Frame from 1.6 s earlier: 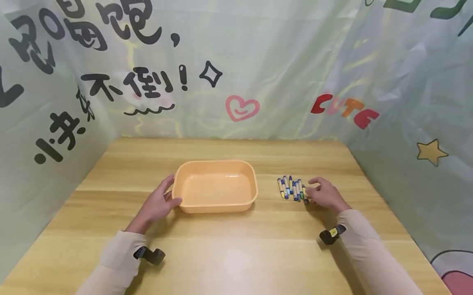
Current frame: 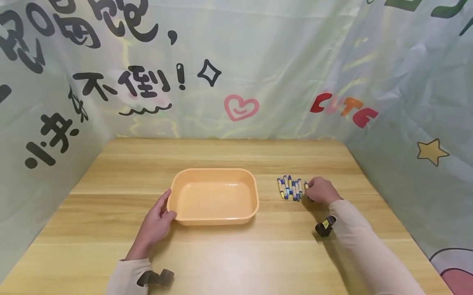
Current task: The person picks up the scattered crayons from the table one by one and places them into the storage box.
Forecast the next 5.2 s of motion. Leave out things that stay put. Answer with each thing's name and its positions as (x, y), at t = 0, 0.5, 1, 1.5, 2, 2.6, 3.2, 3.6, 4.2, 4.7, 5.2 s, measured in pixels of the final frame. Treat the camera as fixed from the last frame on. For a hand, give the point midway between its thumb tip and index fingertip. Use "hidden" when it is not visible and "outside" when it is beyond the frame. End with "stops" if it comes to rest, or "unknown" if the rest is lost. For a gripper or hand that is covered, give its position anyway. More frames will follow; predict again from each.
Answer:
purple crayon with paper wrapper: (307, 191) (302, 184) (293, 176) (279, 170) (265, 169) (251, 171) (240, 174) (236, 176) (230, 184) (230, 193) (231, 199)
right hand: (316, 195) (306, 184) (296, 173) (282, 167) (267, 166) (252, 168) (241, 172) (237, 174) (231, 183) (233, 194) (234, 200)

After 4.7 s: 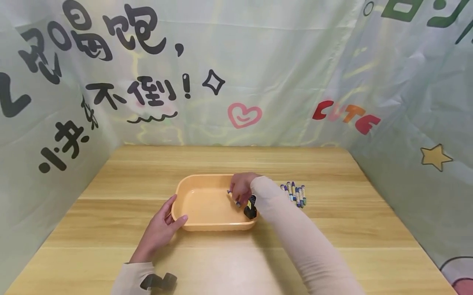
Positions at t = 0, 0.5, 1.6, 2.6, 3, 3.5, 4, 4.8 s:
green crayon with paper wrapper: (304, 195) (304, 195) (304, 195) (304, 195) (304, 195) (303, 194) (304, 194) (298, 182)
right hand: (236, 199) (237, 205) (259, 172) (306, 185) (308, 191) (310, 195) (310, 194) (302, 180)

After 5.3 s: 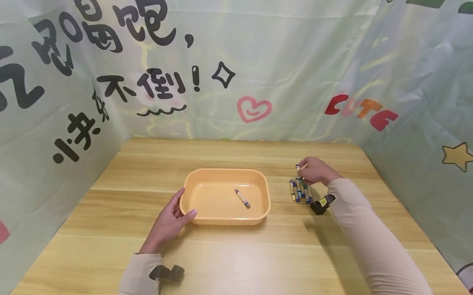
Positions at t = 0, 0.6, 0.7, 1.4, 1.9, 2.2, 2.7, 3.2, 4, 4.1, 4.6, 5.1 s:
green crayon with paper wrapper: (300, 174) (286, 172) (283, 173) (266, 174) (255, 178) (248, 182) (243, 193) (244, 196) stops
right hand: (303, 171) (289, 168) (285, 168) (267, 171) (255, 175) (249, 179) (246, 190) (249, 195) (247, 189) (246, 186) (264, 170) (289, 171)

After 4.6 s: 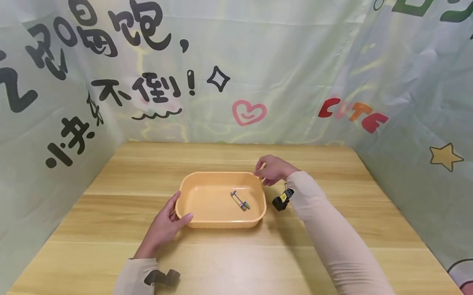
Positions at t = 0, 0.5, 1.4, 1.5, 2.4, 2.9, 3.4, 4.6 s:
dark crayon with paper wrapper: hidden hidden (306, 195) (306, 196) (307, 189) (301, 181) (287, 174) (251, 183)
right hand: (259, 173) (284, 173) (311, 193) (311, 194) (313, 189) (305, 177) (291, 172) (251, 178)

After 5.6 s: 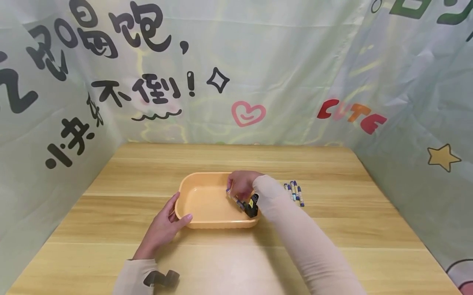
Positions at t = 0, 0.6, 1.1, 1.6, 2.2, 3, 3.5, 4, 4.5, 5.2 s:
blue crayon with paper wrapper: (300, 196) (300, 196) (300, 196) (300, 196) (300, 196) (300, 196) (301, 196) (304, 191) (296, 183) (277, 174)
right hand: (234, 195) (234, 198) (241, 182) (261, 176) (291, 179) (305, 193) (306, 195) (312, 189) (300, 182) (280, 174)

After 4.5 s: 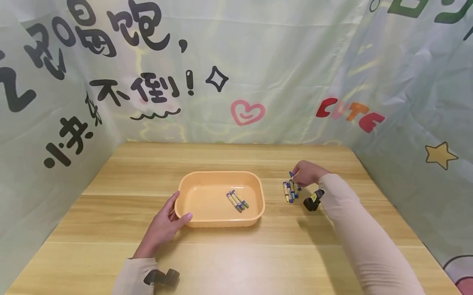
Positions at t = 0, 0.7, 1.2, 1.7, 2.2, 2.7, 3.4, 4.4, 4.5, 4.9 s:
blue crayon with paper wrapper: (295, 181) (276, 173) (263, 173) (251, 176) (242, 181) (233, 189) (229, 197) (222, 204) stops
right hand: (299, 180) (279, 172) (265, 172) (253, 175) (244, 180) (235, 189) (232, 197) (252, 176) (257, 174) (280, 173)

